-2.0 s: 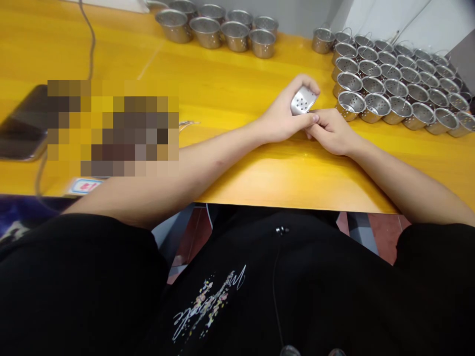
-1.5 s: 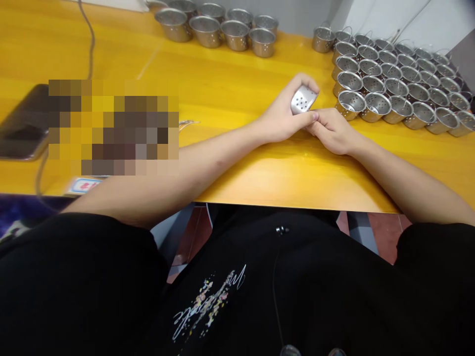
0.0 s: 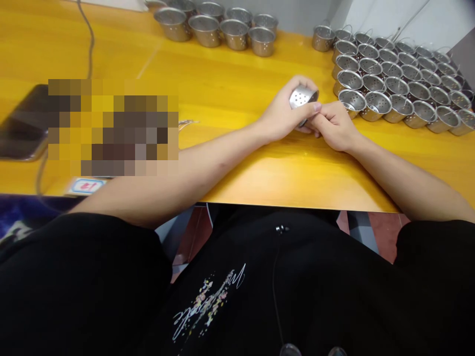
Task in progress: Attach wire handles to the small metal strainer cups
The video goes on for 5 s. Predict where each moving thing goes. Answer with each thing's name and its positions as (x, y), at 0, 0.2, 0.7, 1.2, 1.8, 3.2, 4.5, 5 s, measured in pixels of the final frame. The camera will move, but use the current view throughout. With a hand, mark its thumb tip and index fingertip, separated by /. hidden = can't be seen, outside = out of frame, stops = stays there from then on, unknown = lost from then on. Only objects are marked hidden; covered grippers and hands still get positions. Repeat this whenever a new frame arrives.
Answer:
thin curved wire handle: hidden hidden (315, 97) (315, 96) (324, 98) (313, 108) (316, 109) (318, 95)
left hand: (323, 105)/(312, 94) (325, 101)/(312, 93) (325, 73)/(310, 98) (316, 61)/(311, 96) (316, 81)/(308, 94) (306, 55)/(301, 85) (306, 60)/(303, 93) (310, 71)/(312, 94)
right hand: (299, 109)/(320, 130) (302, 106)/(321, 130) (314, 94)/(315, 109) (316, 92)/(314, 111) (320, 88)/(317, 96) (300, 108)/(306, 111) (301, 113)/(306, 114) (313, 94)/(308, 95)

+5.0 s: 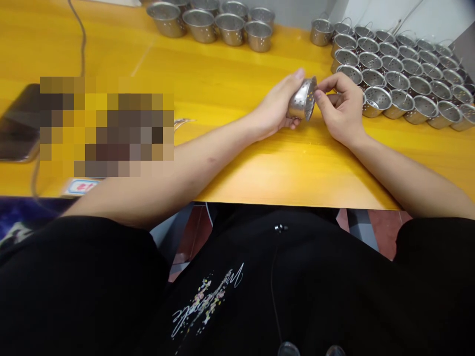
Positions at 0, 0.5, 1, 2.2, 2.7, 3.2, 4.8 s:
perforated steel strainer cup: (303, 99) (300, 94) (302, 94) (305, 101) (305, 102) (304, 99) (311, 87)
thin curved wire handle: (317, 91) (307, 107) (319, 90) (319, 98) (318, 97) (318, 96) (312, 85)
left hand: (309, 67)/(311, 90) (308, 57)/(301, 91) (302, 50)/(308, 90) (309, 61)/(307, 97) (315, 75)/(309, 96) (310, 68)/(311, 90) (313, 82)/(309, 56)
right hand: (312, 90)/(307, 92) (293, 117)/(301, 115) (314, 91)/(316, 97) (319, 90)/(319, 117) (324, 80)/(326, 117) (322, 82)/(314, 113) (301, 101)/(297, 96)

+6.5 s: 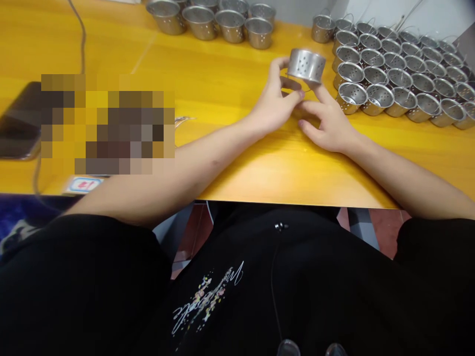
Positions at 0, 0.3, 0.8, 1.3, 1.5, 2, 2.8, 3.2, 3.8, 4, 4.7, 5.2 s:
perforated steel strainer cup: (306, 66) (309, 66) (310, 63) (317, 66) (322, 74) (327, 77) (328, 78) (327, 78) (326, 79) (321, 82) (303, 82) (295, 72)
left hand: (310, 100)/(312, 52) (306, 103)/(309, 36) (293, 107)/(297, 63) (306, 104)/(309, 52) (310, 111)/(318, 51) (305, 120)/(322, 67) (304, 117)/(319, 63) (306, 118)/(318, 62) (304, 120)/(319, 63) (312, 120)/(321, 50) (322, 86)/(312, 71) (304, 53)/(303, 57)
right hand: (294, 130)/(284, 115) (293, 131)/(284, 106) (294, 123)/(290, 99) (295, 120)/(291, 97) (294, 117)/(295, 106) (293, 120)/(292, 93) (295, 120)/(290, 86) (295, 121)/(289, 88) (296, 120)/(289, 90) (295, 123)/(285, 99) (313, 93)/(302, 88) (312, 99)/(309, 44)

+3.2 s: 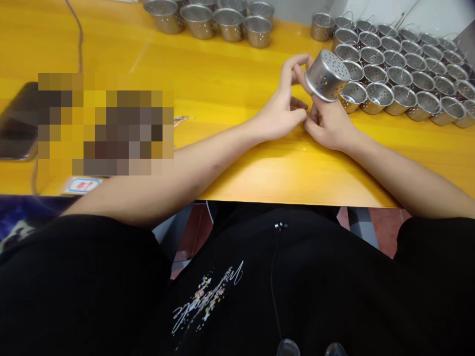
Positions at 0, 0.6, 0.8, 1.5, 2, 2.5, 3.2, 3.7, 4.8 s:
perforated steel strainer cup: (327, 76) (326, 77) (321, 81) (303, 81) (295, 70) (299, 69) (297, 71) (302, 67) (311, 75)
left hand: (305, 117)/(318, 61) (304, 119)/(319, 61) (311, 119)/(321, 48) (322, 85)/(312, 70) (303, 51)/(302, 56) (304, 42)/(299, 63) (299, 48)/(298, 75) (291, 45)/(293, 73) (296, 67)/(294, 74)
right hand: (294, 120)/(289, 87) (296, 119)/(289, 89) (295, 123)/(285, 98) (313, 92)/(301, 87) (312, 98)/(308, 42) (297, 122)/(283, 100) (299, 119)/(294, 74) (297, 115)/(300, 65) (300, 120)/(289, 100)

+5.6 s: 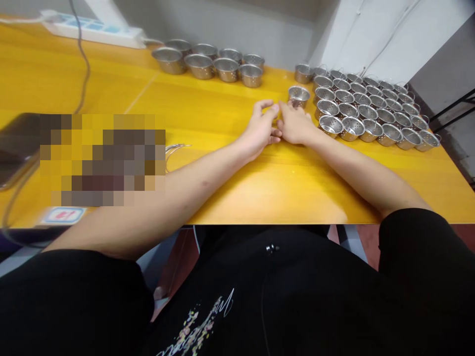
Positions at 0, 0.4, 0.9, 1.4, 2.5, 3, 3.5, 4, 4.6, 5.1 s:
perforated steel strainer cup: (298, 97) (302, 88) (304, 84) stops
perforated steel strainer cup: (251, 75) (251, 75) (251, 75) (251, 75) (251, 75) (256, 80) (248, 80) (255, 118) (255, 113) (255, 113)
thin curved wire handle: hidden hidden hidden hidden hidden hidden hidden hidden (176, 154) (203, 160)
left hand: (279, 102)/(274, 102) (281, 101)/(277, 105) (283, 103)/(282, 107) (289, 118)/(286, 124) (317, 199)/(303, 199) (316, 199)/(305, 201) (316, 198)/(306, 202) (316, 198)/(305, 202) (313, 202)/(304, 207) (313, 201)/(304, 206)
right hand: (277, 124)/(276, 103) (275, 110)/(284, 89) (276, 106)/(288, 87) (276, 103)/(286, 91) (251, 113)/(245, 75) (252, 100)/(245, 82) (246, 96)/(247, 101) (230, 96)/(252, 112) (210, 153)/(209, 158) (222, 145)/(205, 148)

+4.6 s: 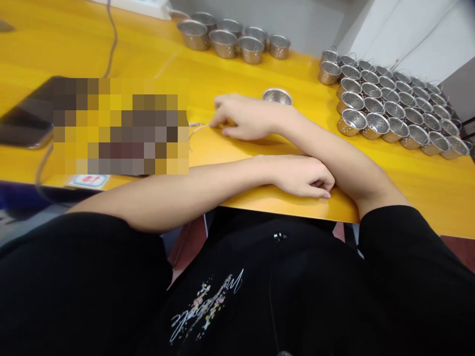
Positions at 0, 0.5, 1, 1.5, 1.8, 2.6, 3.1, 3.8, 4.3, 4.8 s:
thin curved wire handle: (194, 133) (220, 141) (219, 142) (218, 144) (218, 143) (216, 146) (215, 141) (212, 94) (328, 93) (317, 122)
left hand: (326, 198)/(316, 201) (326, 197)/(316, 201) (325, 197)/(315, 201) (325, 198)/(315, 201) (325, 198)/(315, 201) (325, 199)/(315, 203) (325, 199)/(315, 202) (333, 191)/(320, 192) (331, 116)/(319, 126) (315, 129)/(317, 123)
right hand: (227, 136)/(226, 140) (240, 128)/(223, 130) (242, 132)/(226, 125) (241, 138)/(224, 130) (242, 135)/(225, 127) (238, 143)/(223, 132) (239, 139)/(227, 129) (260, 89)/(242, 69) (329, 124)/(353, 104) (316, 138)/(328, 131)

